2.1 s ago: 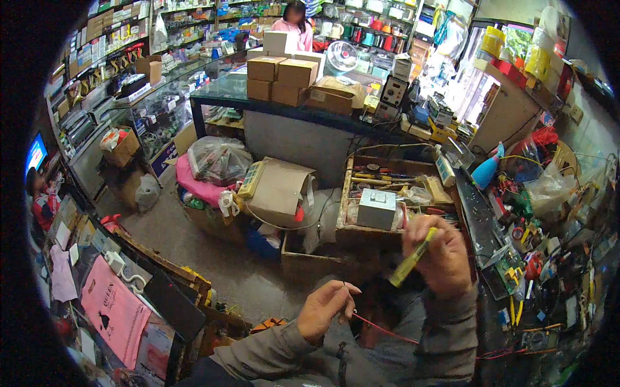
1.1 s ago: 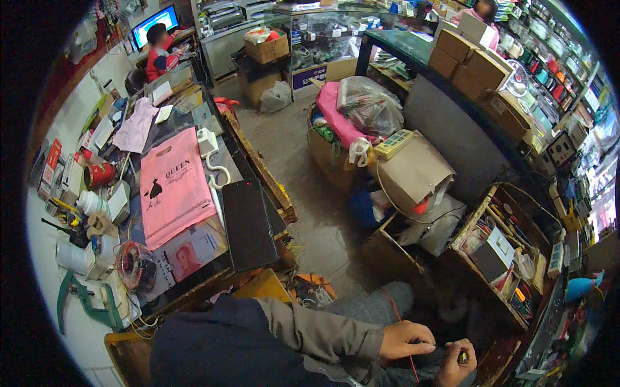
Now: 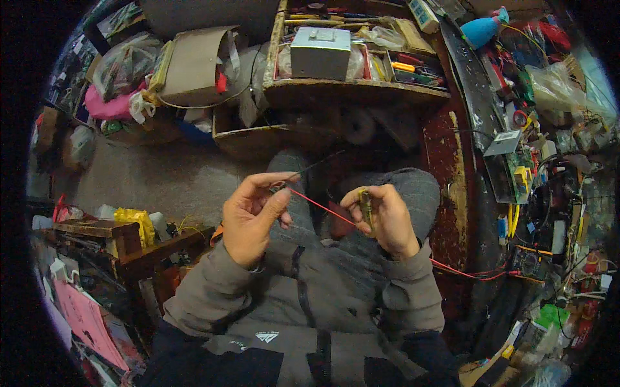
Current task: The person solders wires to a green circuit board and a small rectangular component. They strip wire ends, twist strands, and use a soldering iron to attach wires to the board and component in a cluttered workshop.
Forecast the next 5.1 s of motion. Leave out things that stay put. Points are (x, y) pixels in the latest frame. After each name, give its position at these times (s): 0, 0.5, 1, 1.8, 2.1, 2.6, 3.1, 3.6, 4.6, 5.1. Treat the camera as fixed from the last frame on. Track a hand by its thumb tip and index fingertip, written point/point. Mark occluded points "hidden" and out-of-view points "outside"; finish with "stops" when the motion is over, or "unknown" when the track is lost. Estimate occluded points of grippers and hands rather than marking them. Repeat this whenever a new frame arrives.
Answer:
yellow lighter: (366, 207) (352, 201) (346, 209) (350, 211) (357, 209) (356, 212) (359, 211) (366, 212) (388, 247) (364, 233)
thin black cable with copper strands: (289, 179) (318, 188) (328, 193) (345, 201) (354, 201) (353, 205) (350, 201) (346, 201) (346, 198) (340, 203)
left hand: (287, 200)/(288, 182) (308, 202)/(306, 189) (320, 207)/(318, 194) (337, 213)/(338, 202) (345, 214)/(346, 202) (346, 218)/(347, 207) (345, 215)/(344, 203) (340, 215)/(335, 202) (335, 210)/(333, 198) (331, 215)/(331, 204)
right hand: (374, 181)/(346, 202) (364, 178)/(341, 213) (355, 189)/(337, 222) (358, 191)/(335, 205) (366, 190)/(341, 200) (365, 194)/(339, 206) (369, 193)/(344, 208) (375, 194)/(347, 222) (370, 209)/(381, 192) (351, 206)/(359, 196)

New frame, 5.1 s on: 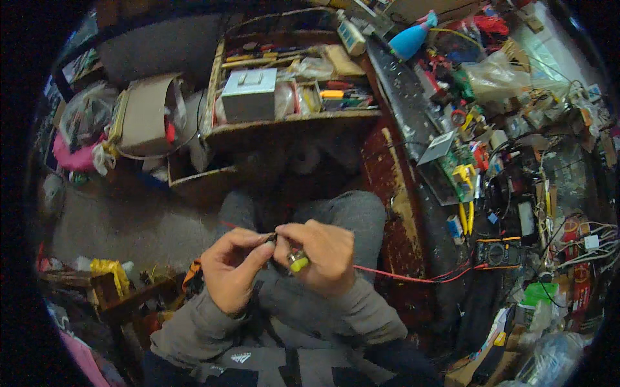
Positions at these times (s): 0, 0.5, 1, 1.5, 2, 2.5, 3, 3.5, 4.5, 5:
yellow lighter: (297, 261) (348, 236) (307, 266) (300, 263) (304, 273) (303, 275) (356, 238) (368, 228) (318, 224) (308, 225)
thin black cable with copper strands: (272, 237) (255, 234) (265, 236) (275, 241) (276, 258) (272, 269) (250, 282) (223, 244) (239, 230) (254, 234)
left hand: (266, 249)/(265, 239) (246, 249)/(244, 244) (255, 248)/(253, 243) (268, 252)/(268, 241) (266, 267)/(267, 261) (260, 278)/(261, 271) (236, 285)/(238, 278) (209, 258)/(215, 246) (223, 238)/(234, 228) (240, 253)/(243, 236)
right hand: (284, 238)/(285, 229) (324, 216)/(327, 209) (298, 246)/(290, 218) (287, 252)/(292, 235) (302, 247)/(298, 237) (294, 263)/(304, 241) (345, 224)/(346, 218) (339, 204)/(346, 197) (272, 239)/(278, 210) (264, 230)/(264, 214)

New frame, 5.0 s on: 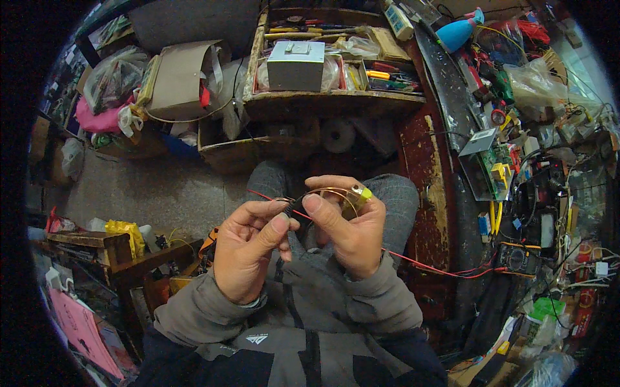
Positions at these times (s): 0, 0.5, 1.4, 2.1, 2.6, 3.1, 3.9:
yellow lighter: (356, 198) (326, 210) (315, 220) (362, 187) (337, 252) (323, 239) (395, 221)
thin black cable with copper strands: (296, 202) (292, 203) (300, 209) (297, 211) (302, 219) (300, 221) (274, 205)
left hand: (279, 221)/(283, 204) (278, 217)/(284, 202) (286, 222)/(292, 211) (285, 225)/(287, 212) (293, 235)/(290, 222) (290, 234)/(290, 225) (266, 221)/(266, 207)
right hand: (309, 199)/(309, 182) (332, 190)/(310, 219) (318, 196)/(301, 230) (376, 164)/(337, 194) (330, 223)/(321, 207) (317, 233)/(321, 209) (343, 212)/(361, 163)

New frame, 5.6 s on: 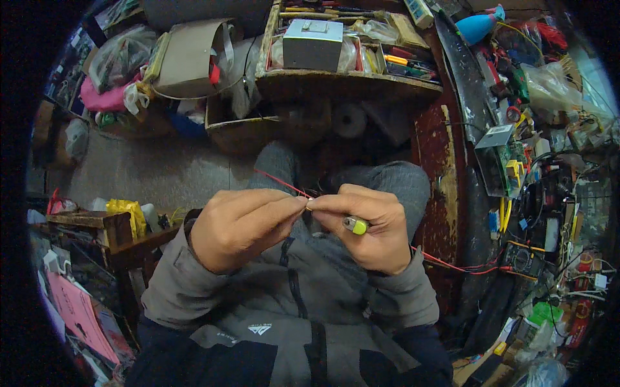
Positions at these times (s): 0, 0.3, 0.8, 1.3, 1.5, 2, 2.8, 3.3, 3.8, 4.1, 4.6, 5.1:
yellow lighter: (356, 225) (354, 232) (351, 244) (367, 239) (368, 238) (372, 234) (378, 236) (381, 217) (378, 214) (386, 206) (405, 205) (380, 205)
thin black cable with copper strands: (308, 204) (304, 207) (301, 206) (304, 214) (304, 215) (306, 218) (308, 219) (309, 213) (323, 216) (321, 207) (324, 198) (315, 179)
left hand: (290, 217)/(302, 198) (291, 216)/(300, 196) (289, 214)/(295, 203) (293, 214)/(298, 210) (292, 213)/(299, 209) (292, 212)/(302, 210) (282, 208)/(296, 208) (281, 206)/(295, 206) (311, 217)/(324, 193) (306, 207)/(319, 201) (300, 191)/(307, 196) (279, 177)/(279, 166)
right hand: (320, 217)/(313, 202) (314, 218)/(311, 203) (310, 222)/(306, 209) (314, 227)/(308, 215) (315, 227)/(308, 216) (312, 232)/(309, 220) (315, 243)/(313, 233) (326, 231)/(322, 220) (329, 225)/(322, 216) (334, 218)/(326, 209) (353, 205)/(353, 195) (364, 198)/(367, 182)

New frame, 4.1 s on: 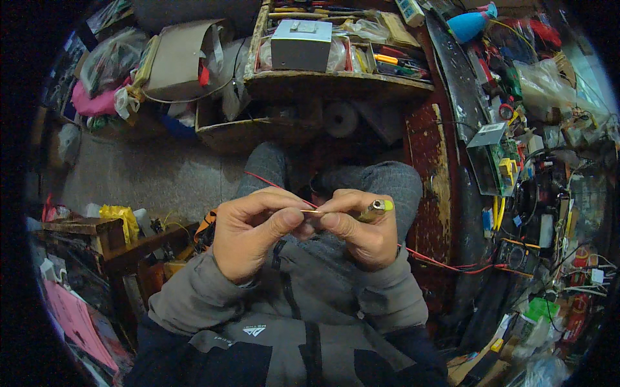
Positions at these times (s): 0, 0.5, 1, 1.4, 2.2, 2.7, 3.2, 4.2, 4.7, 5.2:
yellow lighter: (376, 209) (395, 208) (370, 208) (572, 157) hidden hidden hidden hidden hidden hidden
thin black cable with copper strands: (310, 211) (312, 202) (303, 183) (314, 165) (369, 147) (356, 197) (369, 205) stops
left hand: (294, 212)/(308, 205) (287, 196)/(296, 201) (267, 181)/(267, 171) (301, 166)/(300, 157) (350, 140)/(351, 126) (325, 203)/(324, 182) (332, 212)/(332, 195) (332, 215)/(329, 194) stops
right hand: (323, 222)/(315, 213) (342, 208)/(342, 198) (354, 201)/(356, 185) (557, 151)/(551, 154) (549, 160)/(543, 146) (395, 193)/(367, 164) (407, 178)/(376, 166) (408, 175)/(374, 167) (413, 175)/(379, 172) (409, 164)/(374, 163)

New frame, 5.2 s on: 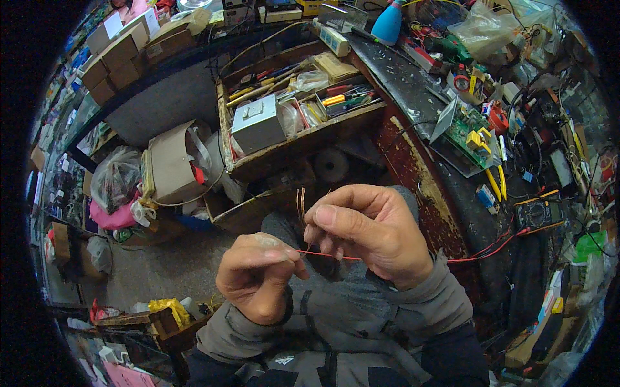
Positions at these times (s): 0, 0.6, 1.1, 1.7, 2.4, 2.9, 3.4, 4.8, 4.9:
thin black cable with copper strands: (306, 250) (310, 254) (310, 253) (299, 232) (315, 237) (292, 240) (289, 245) stops
left hand: (287, 263)/(275, 253) (292, 267)/(278, 258) (290, 265)/(275, 254) (272, 239)/(269, 219) (312, 249)/(291, 219) (295, 246)/(282, 225) (289, 252)/(274, 237) (276, 251)/(276, 240) (274, 250)/(277, 236)
right hand: (322, 209)/(305, 216) (324, 201)/(302, 208) (319, 207)/(305, 207) (333, 193)/(318, 190) (341, 189)/(330, 184) (340, 183)/(327, 176) (357, 195)/(341, 182) (310, 250)/(309, 243) (309, 252)/(309, 244)

